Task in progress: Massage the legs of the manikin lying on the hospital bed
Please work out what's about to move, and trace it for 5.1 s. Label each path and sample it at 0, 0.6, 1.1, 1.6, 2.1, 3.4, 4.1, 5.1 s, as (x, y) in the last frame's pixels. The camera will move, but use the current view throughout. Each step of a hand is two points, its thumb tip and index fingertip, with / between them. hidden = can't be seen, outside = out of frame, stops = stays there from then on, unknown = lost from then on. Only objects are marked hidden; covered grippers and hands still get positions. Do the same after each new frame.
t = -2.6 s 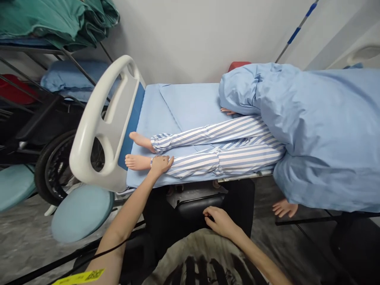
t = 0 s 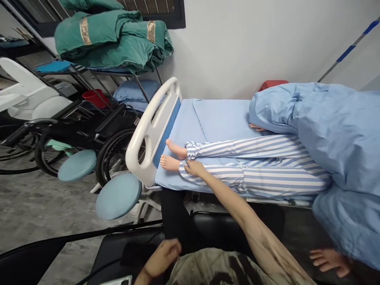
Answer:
right hand: (184, 166)/(187, 165) (205, 161)/(204, 160) (188, 141)/(191, 147) (193, 138)/(194, 145) (194, 137)/(195, 144) (206, 135)/(208, 142) (209, 132)/(210, 139) (217, 132)/(217, 139)

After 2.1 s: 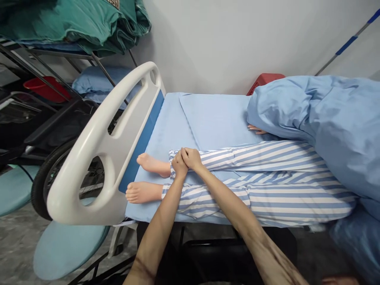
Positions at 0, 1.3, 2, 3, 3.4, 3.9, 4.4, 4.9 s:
left hand: (183, 155)/(185, 156) (192, 150)/(195, 154) (199, 147)/(201, 154) (208, 149)/(210, 153) (212, 143)/(215, 148) (212, 143)/(212, 150) (216, 142)/(219, 147) (217, 143)/(219, 149)
right hand: (182, 148)/(184, 158) (198, 145)/(201, 155) (202, 142)/(204, 152) (213, 141)/(214, 150) (217, 139)/(214, 147) (217, 142)/(216, 147) (224, 142)/(219, 149) (223, 142)/(221, 148)

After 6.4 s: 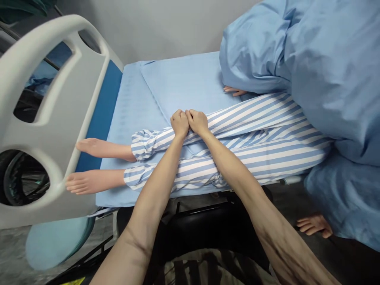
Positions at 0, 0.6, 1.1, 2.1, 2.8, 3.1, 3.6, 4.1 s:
left hand: (182, 112)/(184, 119) (187, 113)/(190, 119) (195, 113)/(197, 119) (195, 115)/(199, 120) (209, 110)/(212, 116) (209, 110)/(213, 115) (215, 105)/(218, 111) (220, 101)/(223, 108)
right hand: (186, 111)/(188, 119) (192, 110)/(194, 119) (197, 105)/(199, 118) (202, 104)/(206, 116) (210, 91)/(216, 105) (218, 97)/(220, 110) (220, 93)/(221, 107) (224, 94)/(228, 107)

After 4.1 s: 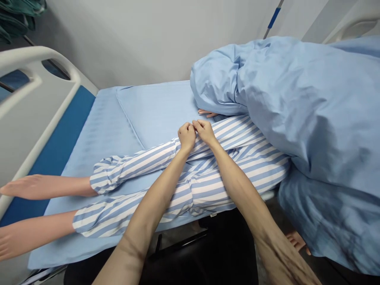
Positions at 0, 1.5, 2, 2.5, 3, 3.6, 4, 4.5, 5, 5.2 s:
left hand: (191, 125)/(194, 131) (205, 122)/(210, 126) (152, 137)/(156, 142) (99, 152)/(105, 160) (99, 156)/(105, 166) (102, 154)/(114, 160) (102, 152)/(114, 161) (115, 148)/(127, 156) (116, 143)/(126, 154) (120, 141)/(129, 151)
right hand: (192, 120)/(198, 130) (217, 102)/(219, 114) (222, 111)/(225, 120) (221, 113)/(224, 122) (95, 153)/(111, 162) (97, 153)/(108, 163) (112, 148)/(125, 158) (112, 146)/(121, 156) (124, 143)/(134, 153) (126, 141)/(135, 152)

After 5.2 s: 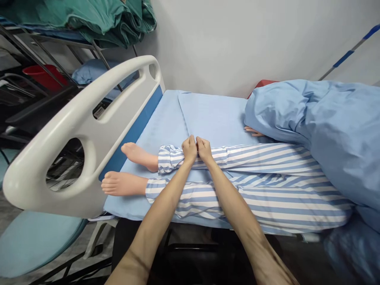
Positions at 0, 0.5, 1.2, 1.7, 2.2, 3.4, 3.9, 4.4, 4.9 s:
left hand: (192, 135)/(194, 145) (195, 140)/(196, 150) (202, 138)/(204, 147) (210, 137)/(208, 146) (211, 136)/(211, 145) (216, 134)/(217, 145) (225, 137)/(224, 147) (227, 135)/(225, 145) (229, 137)/(230, 147)
right hand: (197, 137)/(198, 147) (199, 139)/(201, 148) (206, 135)/(207, 145) (212, 138)/(211, 147) (215, 137)/(215, 146) (227, 136)/(228, 146) (229, 134)/(228, 144) (233, 137)/(232, 146) (232, 135)/(231, 145)

